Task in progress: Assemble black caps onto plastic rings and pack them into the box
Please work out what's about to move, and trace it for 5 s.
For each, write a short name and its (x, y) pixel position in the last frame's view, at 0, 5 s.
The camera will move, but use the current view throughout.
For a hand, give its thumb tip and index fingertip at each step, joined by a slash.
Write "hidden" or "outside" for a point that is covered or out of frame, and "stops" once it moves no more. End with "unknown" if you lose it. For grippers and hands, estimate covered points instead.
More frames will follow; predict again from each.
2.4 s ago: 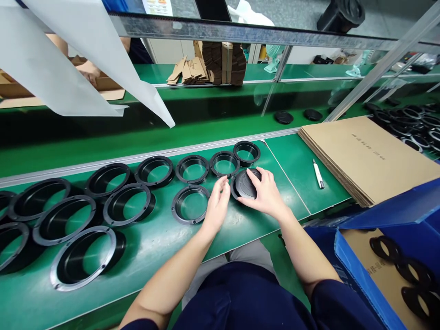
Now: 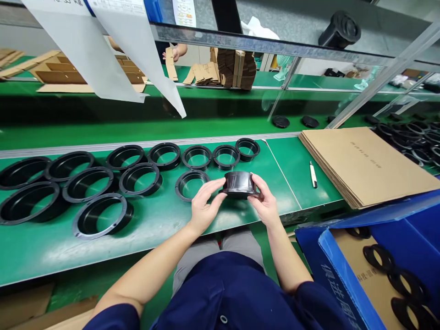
right hand: (249, 196)/(249, 177) (188, 178)/(186, 177)

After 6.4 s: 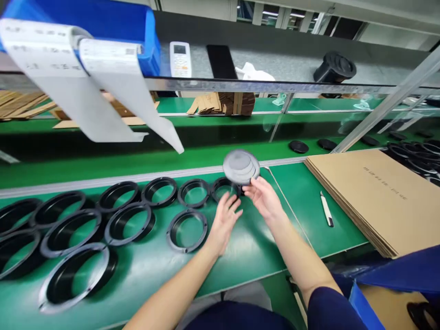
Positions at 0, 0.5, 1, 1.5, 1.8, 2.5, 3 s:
black round vent cap: (241, 167) (219, 223) (226, 225) (232, 226) (232, 225) (247, 182) (253, 183)
left hand: (234, 215)/(231, 197) (199, 217)/(223, 205) (194, 213)/(229, 207) (202, 210)/(235, 207) (201, 209)/(234, 209) (218, 213)/(238, 208) (227, 215)/(242, 217)
right hand: (248, 178)/(253, 185) (230, 225)/(233, 202) (244, 224)/(232, 214) (257, 219)/(239, 212) (257, 228)/(239, 214) (237, 197)/(245, 169) (246, 193)/(252, 173)

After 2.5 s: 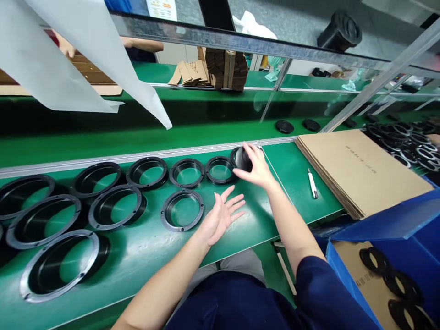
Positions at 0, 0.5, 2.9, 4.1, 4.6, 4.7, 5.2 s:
black round vent cap: (243, 159) (247, 162) hidden hidden hidden hidden outside
black flanged plastic ring: (240, 164) (240, 164) hidden hidden hidden hidden (115, 305)
left hand: (215, 191)/(233, 186) (224, 193)/(238, 194) unknown

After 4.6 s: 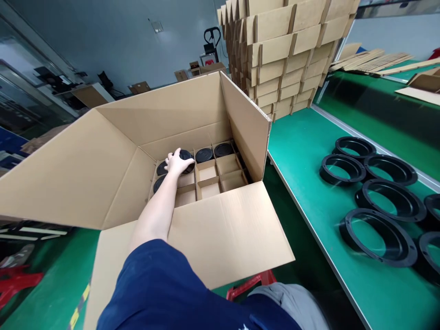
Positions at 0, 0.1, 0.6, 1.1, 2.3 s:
black round vent cap: (184, 161) (192, 154) outside hidden hidden
black flanged plastic ring: (185, 168) (194, 163) outside hidden hidden
left hand: (194, 161)/(180, 150) (202, 163)/(191, 143) unknown

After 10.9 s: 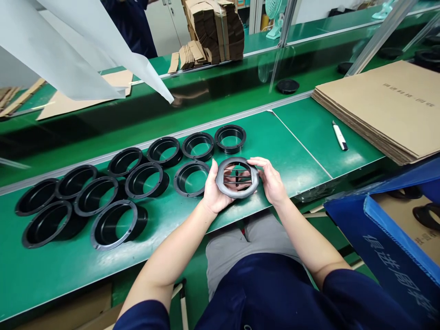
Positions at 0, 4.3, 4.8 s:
right hand: (268, 164)/(249, 162) (204, 220)/(204, 217) (175, 166)/(174, 149)

